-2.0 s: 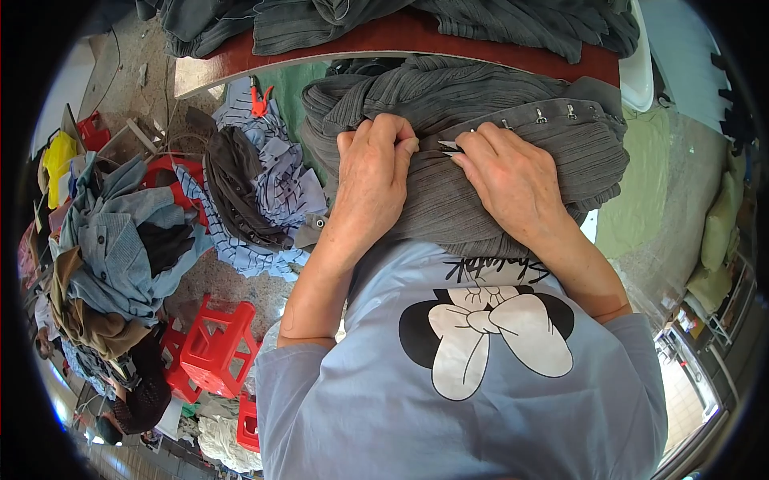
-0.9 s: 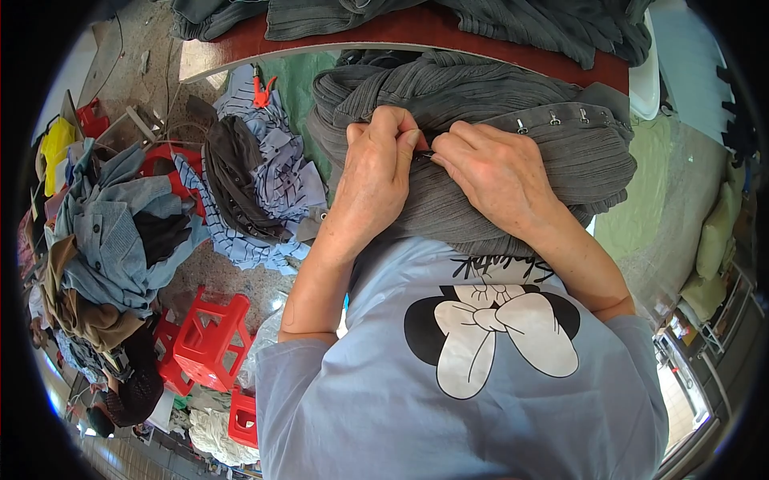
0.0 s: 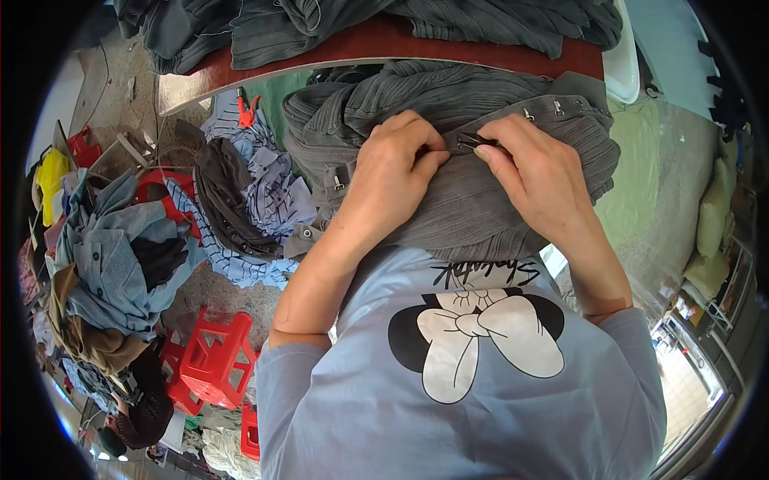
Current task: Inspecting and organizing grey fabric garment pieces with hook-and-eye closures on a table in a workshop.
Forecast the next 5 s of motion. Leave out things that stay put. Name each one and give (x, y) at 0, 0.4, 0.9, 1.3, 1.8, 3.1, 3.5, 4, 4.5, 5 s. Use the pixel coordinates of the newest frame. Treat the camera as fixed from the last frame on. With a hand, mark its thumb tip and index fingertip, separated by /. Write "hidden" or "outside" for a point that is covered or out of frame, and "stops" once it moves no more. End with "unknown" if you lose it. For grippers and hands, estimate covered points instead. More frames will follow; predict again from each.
small black thread snips: (477, 142) (474, 147) (468, 143) (469, 142) (462, 150) (482, 117) (454, 153) stops
left hand: (439, 154)/(435, 150) (428, 142)/(425, 133) (433, 159)/(432, 146) (430, 144)/(427, 138) (424, 155)/(428, 123) (439, 147)/(441, 147) (429, 129)/(427, 140) stops
right hand: (483, 150)/(492, 140) (478, 163)/(490, 155) (472, 157)/(479, 144) (471, 156)/(481, 142) (467, 166)/(471, 146) (452, 129)/(458, 130) (452, 163)/(470, 145) (451, 169)/(470, 156) stops

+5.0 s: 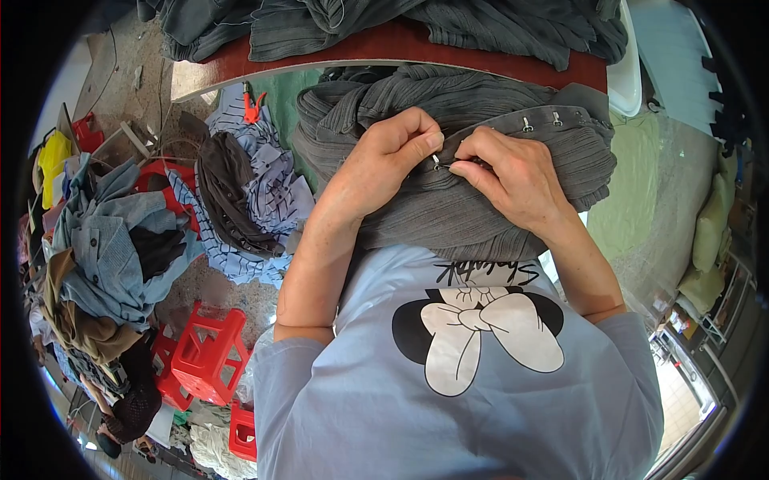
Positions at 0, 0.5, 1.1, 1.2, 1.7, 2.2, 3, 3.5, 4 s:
grey pleated garment with hook-and-eye closures: (449, 179) (461, 176) (441, 184) (440, 184) (437, 183) (434, 184) (420, 186) (411, 196) (414, 199)
small black thread snips: (460, 163) (512, 141) (468, 199) (468, 201) (465, 187) (444, 171) (443, 186) (408, 178) (405, 183)
left hand: (440, 136)/(435, 147) (423, 135)/(419, 144) (350, 183)/(348, 167) (385, 184)/(387, 165) (396, 167)/(391, 165) (389, 160)/(391, 161) (364, 169)/(368, 168) (362, 177)/(372, 175) (373, 176)/(383, 173)
right hand: (454, 169)/(472, 158) (517, 145)/(508, 138) (463, 208)/(471, 190) (462, 208)/(470, 190) (461, 197)/(468, 179) (445, 180)/(461, 170) (457, 192)/(464, 171) (423, 191)/(436, 172) (418, 191)/(433, 174)

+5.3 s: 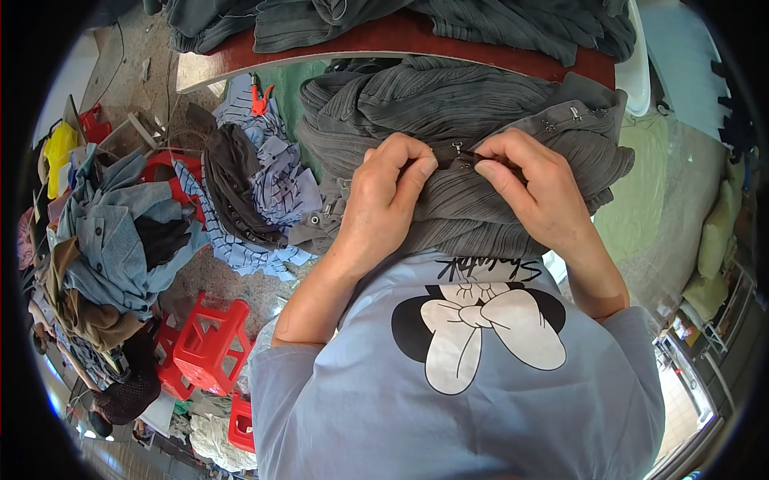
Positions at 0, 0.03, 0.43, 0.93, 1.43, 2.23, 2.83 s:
grey pleated garment with hook-and-eye closures: (457, 180) (457, 180) (452, 183) (449, 185) (475, 180) (480, 173) (480, 178)
small black thread snips: (483, 158) (479, 160) (456, 176) (449, 184) (523, 171) (503, 152) (503, 159)
left hand: (430, 165)/(427, 163) (430, 164)/(426, 163) (425, 160)/(423, 164) (422, 160)/(423, 166) (445, 160)/(435, 140) (462, 145)/(459, 145) (458, 150)/(455, 155)
right hand: (481, 168)/(487, 158) (481, 170)/(489, 159) (461, 184)/(472, 173) (458, 186)/(466, 178) (534, 170)/(507, 170) (504, 163)/(519, 151) (499, 170)/(513, 161)

